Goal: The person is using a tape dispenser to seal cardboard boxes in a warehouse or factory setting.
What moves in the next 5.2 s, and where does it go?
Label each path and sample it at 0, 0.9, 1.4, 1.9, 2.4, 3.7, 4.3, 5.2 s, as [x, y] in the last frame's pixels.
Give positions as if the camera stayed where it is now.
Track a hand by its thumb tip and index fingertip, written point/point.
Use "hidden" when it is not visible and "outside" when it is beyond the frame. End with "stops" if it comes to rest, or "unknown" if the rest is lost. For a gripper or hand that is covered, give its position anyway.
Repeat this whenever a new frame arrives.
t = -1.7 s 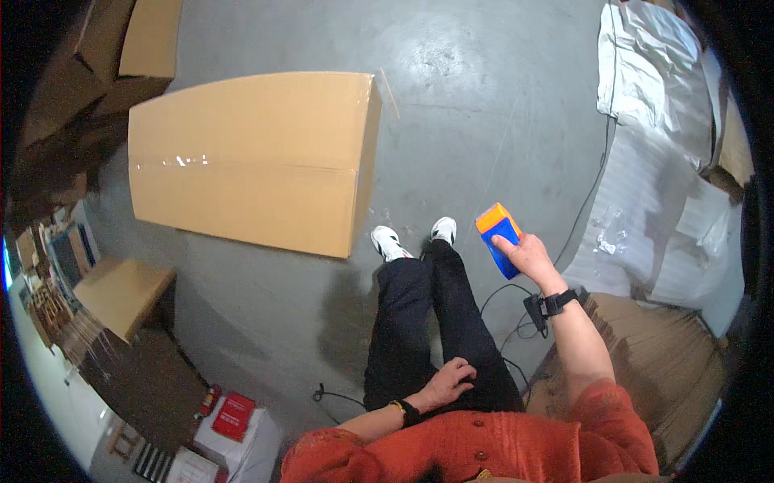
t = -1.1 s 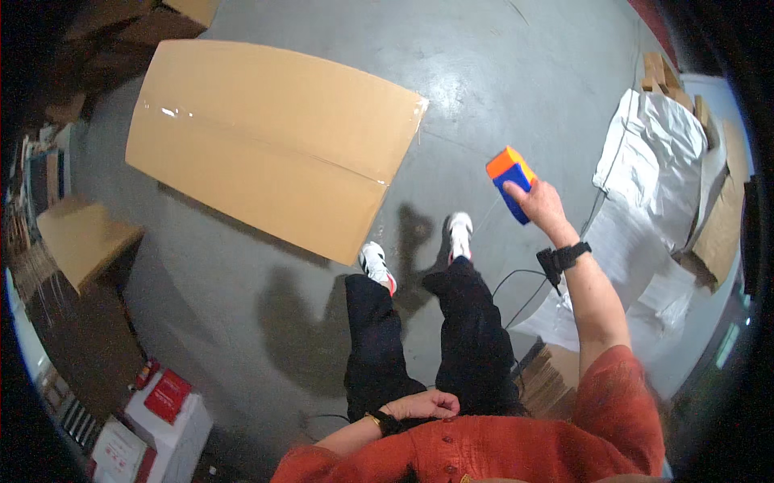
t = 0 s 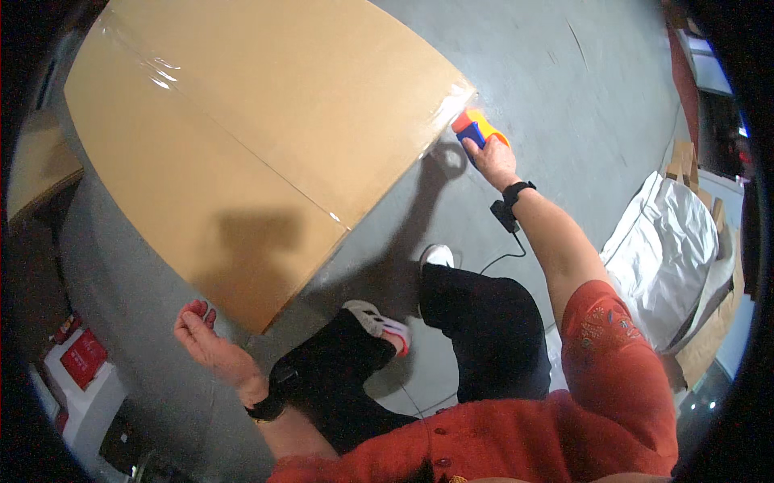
large brown cardboard box: [248, 147] [248, 147] [242, 132] [231, 130] [240, 104] [272, 107] [236, 148] [221, 137]
orange and blue tape dispenser: [476, 129] [466, 132] [457, 142] [457, 142] [457, 142] [457, 142] [457, 142] hidden
left hand: [187, 313]/[193, 304] [178, 279]/[184, 277] [179, 269]/[184, 271] [183, 265]/[187, 263] [154, 228]/[160, 228] [242, 265]/[174, 264] [238, 270]/[169, 272] [238, 264]/[166, 269]
right hand: [465, 141]/[488, 148] [448, 137]/[468, 136] [481, 108]/[490, 106] [485, 78]/[478, 49] [417, 29]/[425, 31] [427, 29]/[447, 6] [290, 210]/[230, 151] [262, 242]/[191, 190]

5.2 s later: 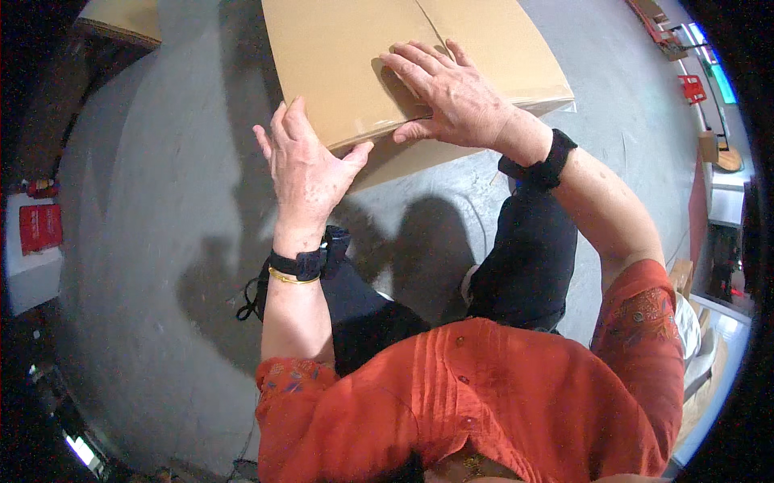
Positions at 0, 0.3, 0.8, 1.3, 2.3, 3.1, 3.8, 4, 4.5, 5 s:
large brown cardboard box: [405, 54] [401, 59] [406, 66] [401, 63] [403, 61] [409, 74] [410, 77] [412, 78] [411, 76] [413, 83]
left hand: [361, 144]/[301, 95] [347, 155]/[294, 99] [310, 172]/[278, 144] [291, 148]/[294, 134] [306, 139]/[304, 135] [321, 157]/[310, 169] [328, 159]/[331, 167] [329, 158]/[330, 164] [359, 144]/[354, 156] [304, 158]/[292, 122]
right hand: [403, 135]/[391, 54] [401, 134]/[380, 62] [403, 123]/[383, 57] [403, 130]/[382, 57] [405, 131]/[383, 56] [405, 122]/[384, 56] [403, 122]/[383, 57] [404, 122]/[385, 55] [405, 119]/[387, 53] [405, 128]/[390, 52]

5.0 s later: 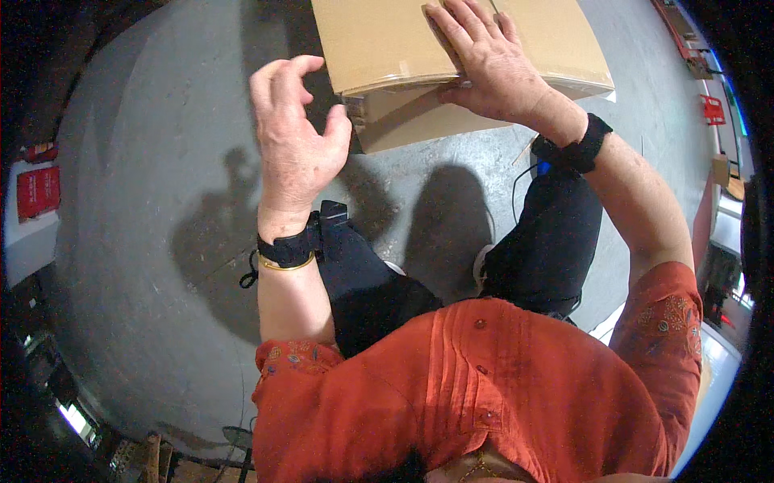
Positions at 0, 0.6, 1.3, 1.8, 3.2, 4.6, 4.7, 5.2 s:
large brown cardboard box: [457, 42] [461, 1] outside outside outside outside outside outside
left hand: [330, 108]/[321, 64] [353, 97]/[365, 64] [419, 76]/[415, 39] [335, 84]/[328, 36] [541, 81]/[529, 33] [525, 84]/[539, 38] [531, 85]/[535, 35] [535, 81]/[539, 38]
right hand: [443, 89]/[436, 6] [428, 86]/[413, 15] [423, 87]/[414, 13] [594, 96]/[597, 70] [557, 114]/[552, 84] [551, 102]/[532, 91] [579, 94]/[557, 82] [541, 52]/[531, 64]

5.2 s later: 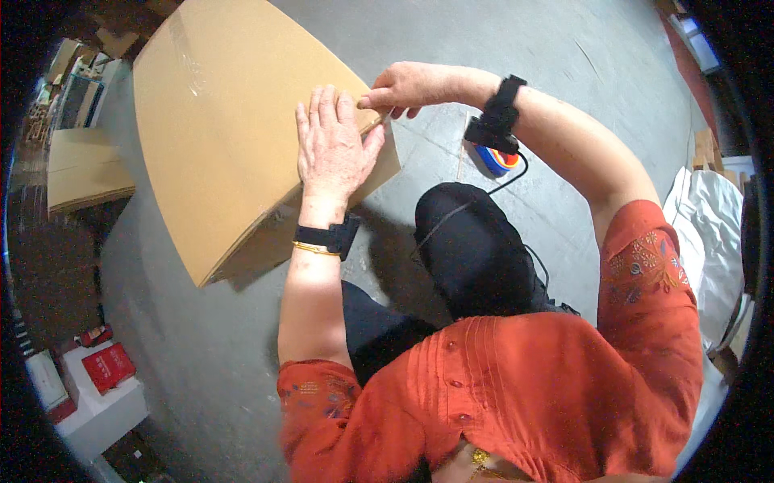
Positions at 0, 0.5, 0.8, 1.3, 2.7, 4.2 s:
large brown cardboard box: [239, 135] [251, 130] [255, 123] [270, 122] [266, 124] [241, 144]
orange and blue tape dispenser: [497, 158] [497, 158] [497, 158] [497, 158] [489, 144] [498, 177]
left hand: [377, 129]/[345, 92] [372, 133]/[345, 95] [365, 137]/[339, 99] [362, 136]/[335, 99] [362, 136]/[338, 97] [367, 137]/[320, 109]
right hand: [357, 102]/[375, 105] [489, 96]/[492, 97] [492, 56]/[500, 71] outside [490, 163]/[497, 157] [519, 200]/[523, 186]

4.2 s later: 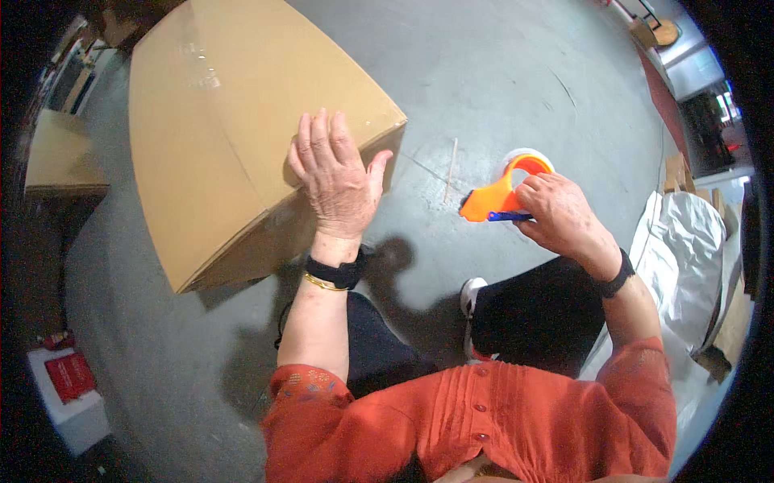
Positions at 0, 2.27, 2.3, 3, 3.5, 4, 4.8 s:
large brown cardboard box: [248, 139] [249, 149] [247, 148] [234, 141] [234, 135] [228, 152] [220, 134]
orange and blue tape dispenser: [508, 196] [499, 195] [498, 196] [501, 193] [505, 213] [528, 239] [565, 336]
left hand: [379, 150]/[341, 112] [277, 233]/[204, 182] [277, 232]/[204, 181] [372, 160]/[345, 95] [358, 169]/[313, 141] [349, 171]/[311, 148] [327, 226]/[297, 200]
right hand: [522, 220]/[526, 206] [526, 216]/[532, 200] [526, 216]/[531, 200] [519, 222]/[525, 203] [526, 246]/[526, 222] [549, 275]/[541, 241] [587, 361]/[591, 335]

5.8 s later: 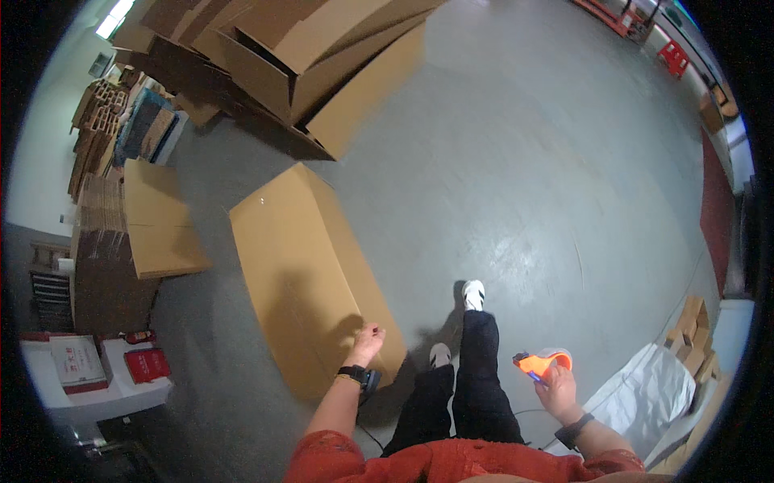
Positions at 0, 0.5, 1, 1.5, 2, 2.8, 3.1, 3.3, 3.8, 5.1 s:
large brown cardboard box: [308, 275] [308, 275] [306, 280] [302, 286] [312, 296] [337, 294] [351, 305] [348, 301] [361, 287] [339, 223]
orange and blue tape dispenser: [542, 365] [543, 262] [523, 231] [499, 220] [509, 241] [516, 248] [520, 241] [515, 242] [520, 242] [449, 270]
left hand: [382, 329]/[376, 325] [355, 259]/[348, 260] [318, 190]/[304, 179] [312, 193]/[307, 183] [342, 210]/[334, 195] [329, 288]/[312, 284] [287, 319]/[274, 324] [287, 293]/[266, 292] [316, 265]/[305, 256] [414, 232]/[427, 242]
right hand: [538, 385]/[547, 375] [545, 284]/[552, 272] [523, 249]/[531, 237] [501, 235]/[507, 221] [515, 258]/[520, 245] [519, 265]/[529, 256] [525, 257]/[530, 246] [523, 257]/[526, 246] [527, 257]/[529, 243] [450, 282]/[466, 278]

